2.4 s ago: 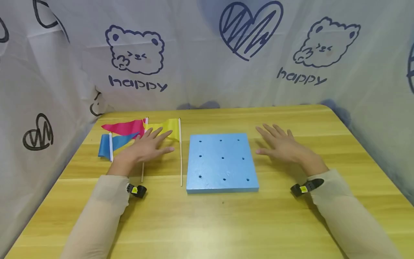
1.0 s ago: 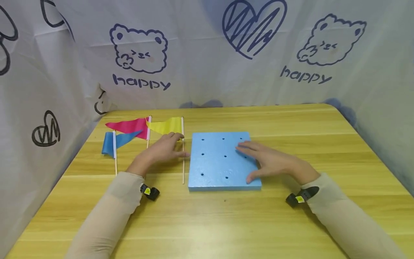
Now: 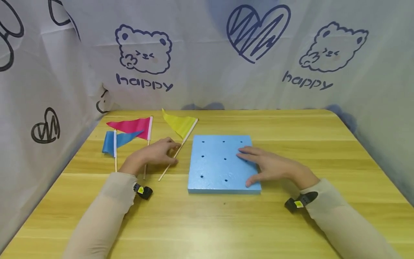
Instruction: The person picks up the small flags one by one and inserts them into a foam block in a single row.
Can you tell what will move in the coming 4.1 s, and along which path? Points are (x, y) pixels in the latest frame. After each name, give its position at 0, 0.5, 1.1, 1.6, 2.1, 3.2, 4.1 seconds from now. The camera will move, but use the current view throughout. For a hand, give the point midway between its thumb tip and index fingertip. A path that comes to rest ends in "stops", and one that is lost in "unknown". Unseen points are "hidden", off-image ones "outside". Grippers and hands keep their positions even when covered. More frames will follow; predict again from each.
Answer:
yellow pennant flag: (184, 133) (186, 133) (183, 132) (183, 132) (183, 126) (176, 106) (174, 95)
left hand: (180, 152) (181, 150) (177, 151) (174, 151) (174, 144) (168, 132) (177, 122)

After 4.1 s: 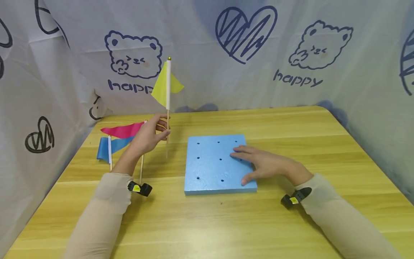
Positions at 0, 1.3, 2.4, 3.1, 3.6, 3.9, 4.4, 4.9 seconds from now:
yellow pennant flag: (166, 98) (206, 77) (230, 82) (235, 92) stops
left hand: (171, 124) (212, 108) (234, 109) (237, 120) (236, 120) (235, 119) (228, 120) (215, 122)

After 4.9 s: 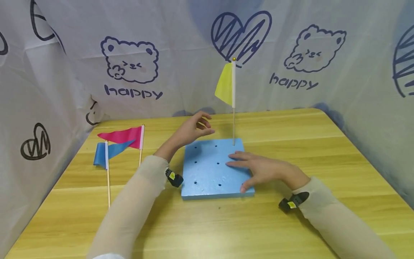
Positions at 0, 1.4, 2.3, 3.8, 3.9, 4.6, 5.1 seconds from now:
left hand: (211, 125) (164, 141) (148, 149) (142, 157) stops

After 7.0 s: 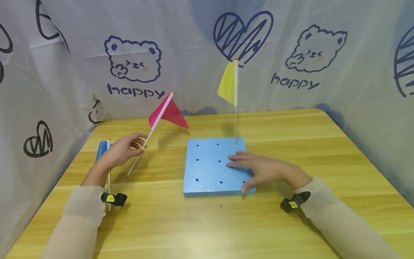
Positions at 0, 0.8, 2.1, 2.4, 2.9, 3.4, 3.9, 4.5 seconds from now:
pink pennant flag: (157, 119) (148, 109) (170, 85) (179, 81) (196, 82) (206, 83) (208, 88) (211, 96)
left hand: (148, 143) (154, 137) (183, 115) (191, 112) (204, 111) (214, 113) (216, 117) (217, 124)

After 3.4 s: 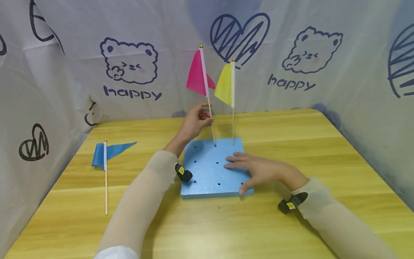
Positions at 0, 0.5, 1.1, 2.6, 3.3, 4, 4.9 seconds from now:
pink pennant flag: (203, 84) (205, 89) (208, 97) stops
left hand: (211, 114) (213, 118) (214, 125) (202, 126) (180, 129) (159, 139) (130, 157)

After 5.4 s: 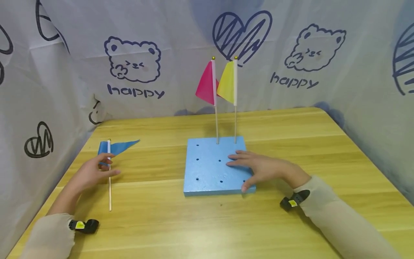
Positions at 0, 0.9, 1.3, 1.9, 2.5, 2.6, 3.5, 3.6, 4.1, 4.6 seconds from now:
blue pennant flag: (109, 151) (109, 151) (108, 157) (112, 156) (115, 158) (114, 158) (115, 150) (114, 148) (111, 138) (107, 133)
left hand: (122, 161) (116, 171) (114, 173) (109, 173) (108, 175) (107, 175) (108, 169) (109, 167) (110, 160) (112, 156)

